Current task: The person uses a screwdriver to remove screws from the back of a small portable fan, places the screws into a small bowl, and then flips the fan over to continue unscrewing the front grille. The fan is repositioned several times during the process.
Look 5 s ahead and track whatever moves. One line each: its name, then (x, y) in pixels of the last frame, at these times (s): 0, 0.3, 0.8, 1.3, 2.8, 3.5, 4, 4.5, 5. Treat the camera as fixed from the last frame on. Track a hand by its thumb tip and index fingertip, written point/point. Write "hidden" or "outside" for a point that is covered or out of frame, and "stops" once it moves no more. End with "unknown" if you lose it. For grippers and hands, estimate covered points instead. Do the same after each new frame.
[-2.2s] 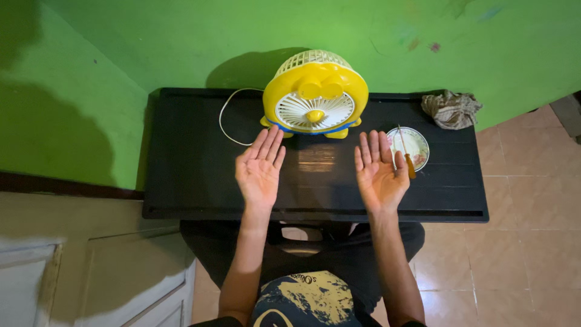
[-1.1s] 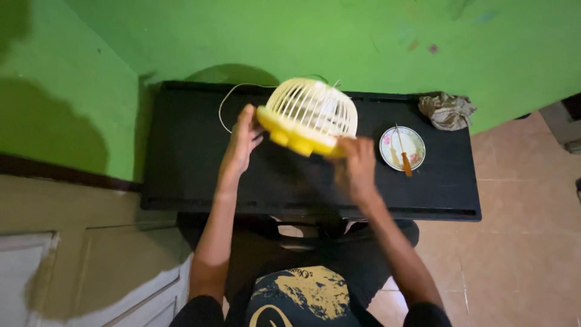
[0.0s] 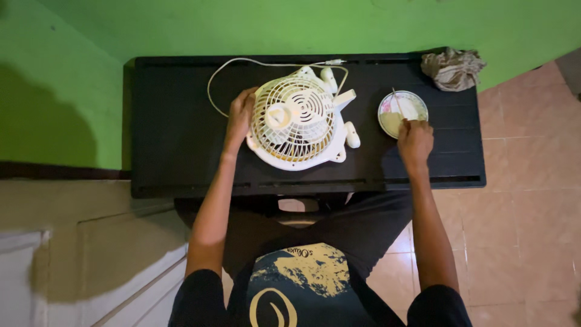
small yellow and white fan: (298, 120) (302, 117) (294, 111) (286, 108) stops
orange-handled screwdriver: (401, 116) (416, 114) (377, 152) (354, 150) hidden hidden hidden hidden hidden
left hand: (252, 93)/(260, 88) (274, 99)/(267, 85) (318, 130)/(301, 83) (320, 141)/(300, 85) (321, 140)/(299, 88) (323, 139)/(301, 87) (318, 134)/(300, 85) (321, 138)/(300, 88) (320, 139)/(300, 87)
right hand: (403, 123)/(408, 125) (418, 127)/(418, 119) (382, 157)/(380, 146) (359, 154)/(363, 152) (340, 160)/(340, 157) (338, 156)/(338, 153) (341, 154)/(339, 151) (340, 150)/(341, 149) (340, 156)/(341, 155)

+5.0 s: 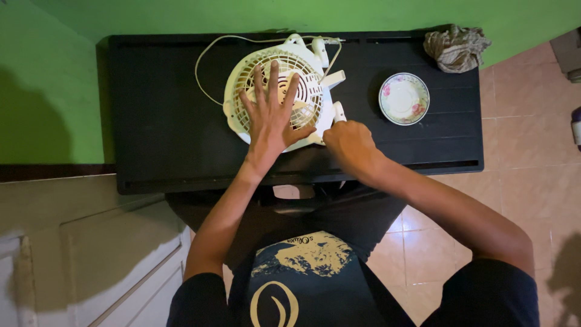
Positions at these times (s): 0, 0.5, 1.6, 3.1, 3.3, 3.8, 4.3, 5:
left hand: (317, 129)/(295, 73) (319, 127)/(296, 72) (303, 111)/(289, 74) (293, 101)/(280, 74) stops
right hand: (336, 146)/(337, 145) (343, 142)/(342, 137) (345, 140)/(345, 137) (351, 147)/(348, 145) (352, 149)/(345, 143) (351, 138)/(348, 136) (348, 150)/(342, 145) (356, 143)/(347, 139)

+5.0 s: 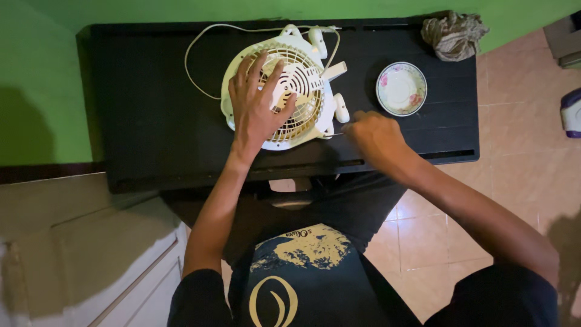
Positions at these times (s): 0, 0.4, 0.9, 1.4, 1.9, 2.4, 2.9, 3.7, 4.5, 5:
right hand: (358, 137)/(348, 133) (357, 143)/(351, 138) (355, 139)/(349, 135) (358, 139)/(346, 134) (336, 141)/(334, 137) (346, 149)/(341, 145) (357, 149)/(349, 140) (358, 147)/(353, 140) (339, 151)/(341, 149) (352, 146)/(349, 142)

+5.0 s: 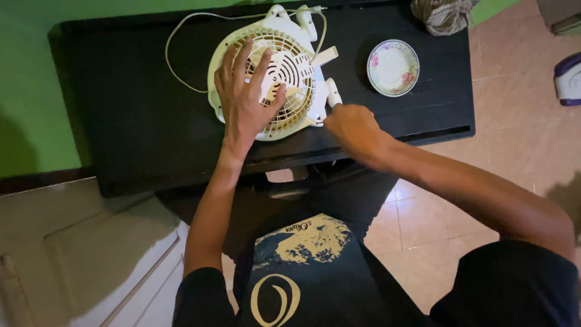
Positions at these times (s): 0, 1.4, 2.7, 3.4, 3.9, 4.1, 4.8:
right hand: (344, 132)/(340, 128) (341, 128)/(339, 123) (345, 126)/(338, 121) (346, 126)/(337, 119) (348, 127)/(336, 117) (330, 125)/(328, 115) (332, 132)/(324, 125)

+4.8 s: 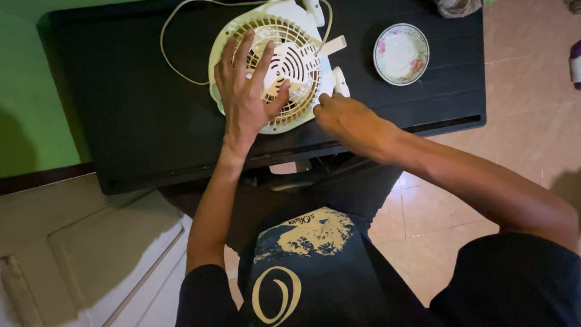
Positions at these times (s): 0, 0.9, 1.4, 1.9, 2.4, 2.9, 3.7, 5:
small yellow and white fan: (272, 68) (275, 69) (276, 73) (276, 80) (280, 79) (279, 80) (279, 81) (272, 83)
orange-handled screwdriver: hidden hidden (338, 102) (348, 80) (341, 82) hidden hidden (364, 114)
left hand: (288, 80)/(270, 45) (289, 81)/(272, 46) (293, 83)/(265, 51) (316, 90)/(284, 54) (320, 94)/(290, 60) (320, 97)/(291, 61) (321, 95)/(290, 59) (322, 138)/(317, 125)
right hand: (334, 124)/(326, 116) (338, 128)/(335, 126) (358, 123)/(354, 118) (354, 78)/(358, 74) (351, 89)/(354, 90) (349, 96)/(348, 95) (346, 89)/(348, 86) (368, 116)/(368, 109)

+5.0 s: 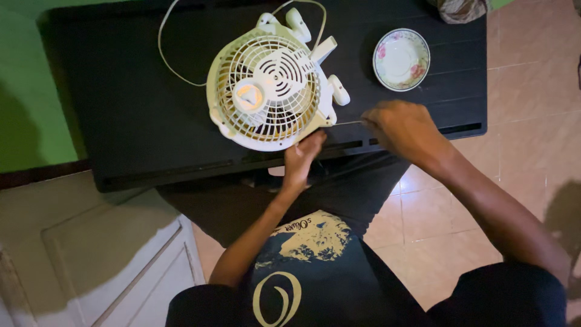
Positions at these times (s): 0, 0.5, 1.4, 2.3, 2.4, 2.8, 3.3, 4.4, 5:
small yellow and white fan: (271, 86) (246, 68) (242, 72) (243, 72) (242, 73) (243, 70) stops
orange-handled screwdriver: (361, 122) (326, 123) (310, 118) (307, 121) (307, 123) (299, 120) (293, 123) (289, 120) (289, 119)
left hand: (319, 143)/(314, 129) (289, 129)/(286, 118) (296, 130)/(289, 121) (297, 130)/(290, 120) (297, 129)/(290, 119) (298, 127)/(291, 120) stops
right hand: (365, 124)/(366, 117) (332, 128)/(332, 121) (312, 124)/(317, 120) (309, 126)/(319, 124) (309, 129)/(320, 126) (309, 124)/(314, 121) (307, 135)/(308, 133) (308, 129)/(304, 124) (299, 126)/(301, 125)

